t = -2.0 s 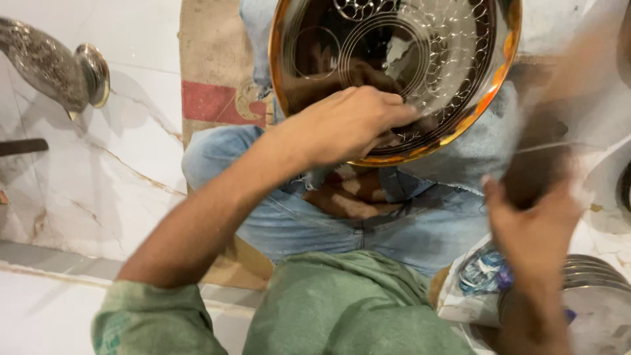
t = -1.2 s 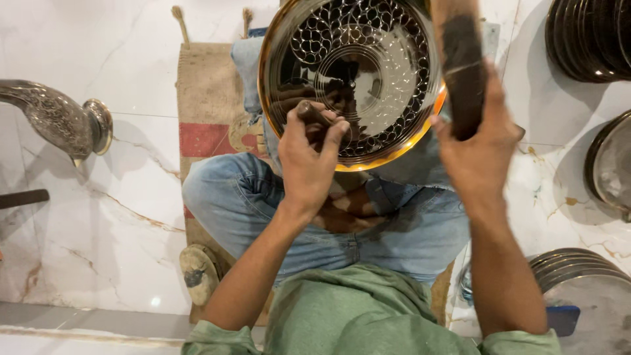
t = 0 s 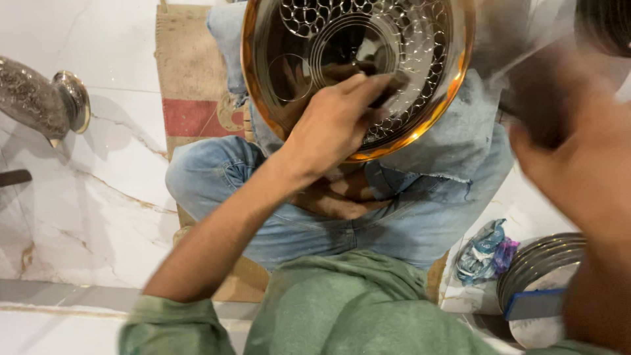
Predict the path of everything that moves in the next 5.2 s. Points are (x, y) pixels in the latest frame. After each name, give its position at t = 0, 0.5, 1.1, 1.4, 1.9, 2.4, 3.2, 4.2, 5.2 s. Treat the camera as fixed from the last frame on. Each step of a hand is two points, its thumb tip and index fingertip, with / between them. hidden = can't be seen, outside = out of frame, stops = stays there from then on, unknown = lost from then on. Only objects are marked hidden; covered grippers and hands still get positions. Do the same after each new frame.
long wooden mallet stick: (550, 99) (499, 200) (533, 182) (495, 146) (566, 77) (450, 63) (544, 123) (529, 155) (380, 7)
small metal engraving chisel: (385, 91) (413, 119) (412, 125) (392, 102) (321, 102) (342, 85) (400, 98) (410, 104) (316, 89)
left hand: (379, 113)/(392, 75) (398, 134)/(432, 110) (393, 133)/(431, 115) (379, 100)/(405, 68) (349, 102)/(321, 86) (357, 98)/(342, 77) (382, 117)/(411, 86) (388, 115)/(426, 91) (344, 87)/(324, 77)
right hand: (510, 131)/(546, 55) (447, 211)/(514, 197) (458, 202)/(512, 176) (489, 187)/(533, 141) (495, 121)/(534, 94) (503, 87)/(466, 24) (486, 155)/(543, 108) (465, 174)/(527, 136) (469, 59)/outside

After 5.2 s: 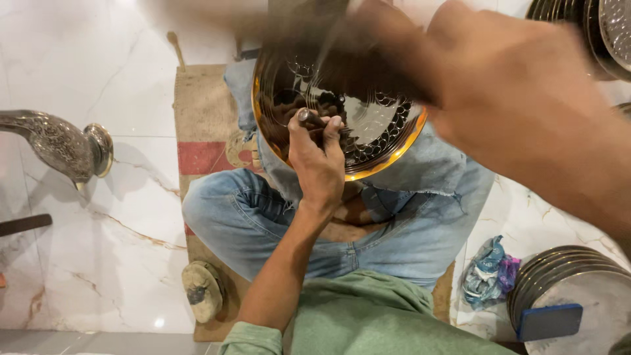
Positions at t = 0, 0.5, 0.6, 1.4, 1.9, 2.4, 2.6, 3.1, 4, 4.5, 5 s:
long wooden mallet stick: (355, 54) (452, 66) (450, 97) (484, 163) (497, 141) (463, 57) (438, 84) (443, 101) (452, 170) (423, 180) (421, 182)
small metal engraving chisel: (313, 122) (350, 100) (357, 106) (389, 109) (386, 115) (341, 101) (324, 104) (348, 100) (290, 98) (321, 121) (318, 117)
left hand: (336, 119)/(318, 112) (358, 117)/(355, 87) (358, 119)/(366, 88) (377, 129)/(406, 98) (375, 131)/(401, 104) (351, 118)/(345, 90) (344, 113)/(328, 90) (355, 118)/(358, 85) (312, 98)/(301, 82) (336, 122)/(325, 106) (336, 116)/(325, 101)
right hand: (427, 86)/(397, 13) (484, 129)/(464, 54) (480, 128)/(487, 65) (444, 192)/(504, 155) (451, 173)/(505, 133) (456, 118)/(453, 32) (467, 128)/(455, 51) (471, 140)/(461, 67) (415, 192)/(461, 153) (398, 198)/(447, 157) (397, 203)/(444, 163)

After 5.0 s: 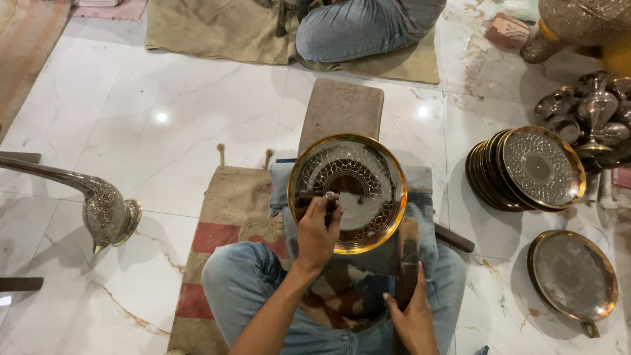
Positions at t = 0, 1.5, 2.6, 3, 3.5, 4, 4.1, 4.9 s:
long wooden mallet stick: (406, 276) (421, 289) (372, 194) (434, 208) (506, 256) (469, 247) (443, 243) (422, 197)
small metal engraving chisel: (329, 207) (363, 210) (325, 218) (357, 213) (378, 214) (381, 219) (378, 215) (326, 223)
left hand: (343, 208)/(336, 197) (364, 222)/(368, 193) (341, 217)/(329, 212) (362, 219)/(365, 202) (369, 226)/(388, 203) (371, 228)/(392, 211) (369, 226)/(386, 206) (339, 220)/(330, 212)
right hand: (387, 295)/(423, 260) (398, 301)/(429, 269) (413, 214)/(367, 174) (444, 238)/(437, 195) (460, 257)/(517, 234) (433, 264)/(461, 239) (434, 258)/(455, 230) (404, 203)/(354, 167)

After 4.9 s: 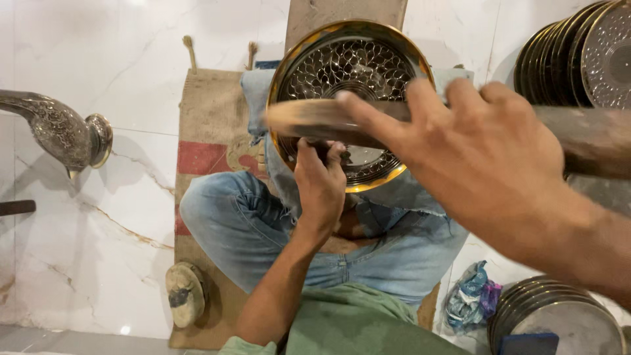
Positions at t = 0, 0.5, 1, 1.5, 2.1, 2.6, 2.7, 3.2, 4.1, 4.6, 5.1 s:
long wooden mallet stick: (454, 128) (392, 104) (398, 113) (469, 126) (454, 123) (528, 181) (510, 155) (454, 168) (413, 103) (411, 110) (489, 157)
small metal engraving chisel: (320, 150) (314, 145) (327, 138) (374, 126) (320, 118) (377, 136) (381, 140) (379, 144) (319, 138) (329, 134) (382, 144)
left hand: (336, 146)/(325, 136) (336, 140)/(320, 138) (342, 138)/(334, 129) (373, 142)/(380, 117) (338, 122)/(326, 107) (370, 154)/(388, 118) (368, 159)/(390, 127) (367, 160)/(387, 136) (339, 144)/(323, 133) (346, 144)/(335, 126) (373, 159)/(388, 135)
right hand: (425, 134)/(355, 79) (410, 121)/(358, 59) (433, 130)/(372, 69) (461, 164)/(477, 105) (417, 160)/(467, 116) (458, 179)/(504, 164) (457, 191)/(509, 160) (449, 194)/(488, 156) (448, 132)/(394, 68) (447, 131)/(387, 76) (457, 190)/(493, 146)

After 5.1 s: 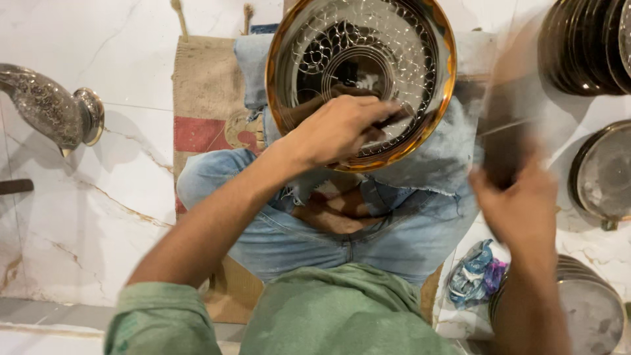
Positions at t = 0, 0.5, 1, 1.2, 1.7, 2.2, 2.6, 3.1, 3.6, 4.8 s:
long wooden mallet stick: (508, 133) (455, 192) (499, 185) (497, 154) (440, 49) (409, 108) (426, 59) (412, 82) (474, 113) (557, 189)
small metal engraving chisel: (390, 118) (387, 119) (396, 123) (393, 118) (332, 100) (311, 136) (319, 118) (332, 114) (380, 104) (308, 96)
left hand: (380, 135)/(397, 108) (384, 140)/(411, 112) (377, 138)/(409, 113) (372, 130)/(403, 109) (346, 115)/(335, 92) (327, 125)/(309, 118) (342, 117)/(325, 109) (352, 115)/(337, 103) (375, 121)/(383, 94) (337, 101)/(322, 81)
right hand: (470, 168)/(513, 121) (427, 211)/(474, 186) (449, 191)/(517, 170) (445, 178)/(494, 144) (450, 100)/(440, 42) (435, 113)/(353, 70) (454, 97)/(417, 34) (462, 107)/(400, 35) (486, 139)/(506, 86) (482, 174)/(583, 155)

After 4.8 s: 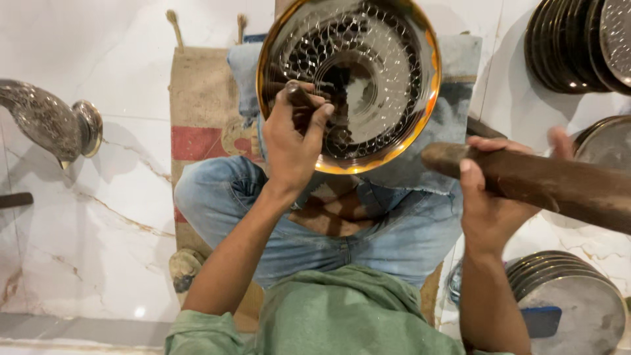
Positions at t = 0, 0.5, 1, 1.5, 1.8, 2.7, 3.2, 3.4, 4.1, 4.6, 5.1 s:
long wooden mallet stick: (547, 184) (499, 162) (514, 82) (477, 176) (471, 194) (430, 85) (459, 92) (533, 122) (486, 165) (457, 141) (396, 78)
small metal engraving chisel: (301, 102) (396, 101) (372, 91) (398, 128) (399, 110) (335, 100) (363, 95) (388, 109) (391, 106) (385, 104) (318, 106)
left hand: (330, 105)/(314, 86) (381, 121)/(408, 85) (372, 114)/(385, 79) (383, 132)/(415, 121) (383, 126)/(417, 100) (350, 108)/(339, 84) (365, 113)/(369, 84) (371, 123)/(396, 98) (372, 120)/(401, 95) (367, 120)/(390, 92) (337, 108)/(322, 89)
right hand: (474, 172)/(571, 150) (464, 191)/(537, 154) (491, 131)/(510, 52) (446, 192)/(480, 173) (434, 217)/(492, 189) (477, 117)/(428, 46) (478, 130)/(500, 48) (480, 166)/(512, 118) (446, 197)/(511, 162) (456, 172)/(494, 131) (447, 109)/(381, 37)

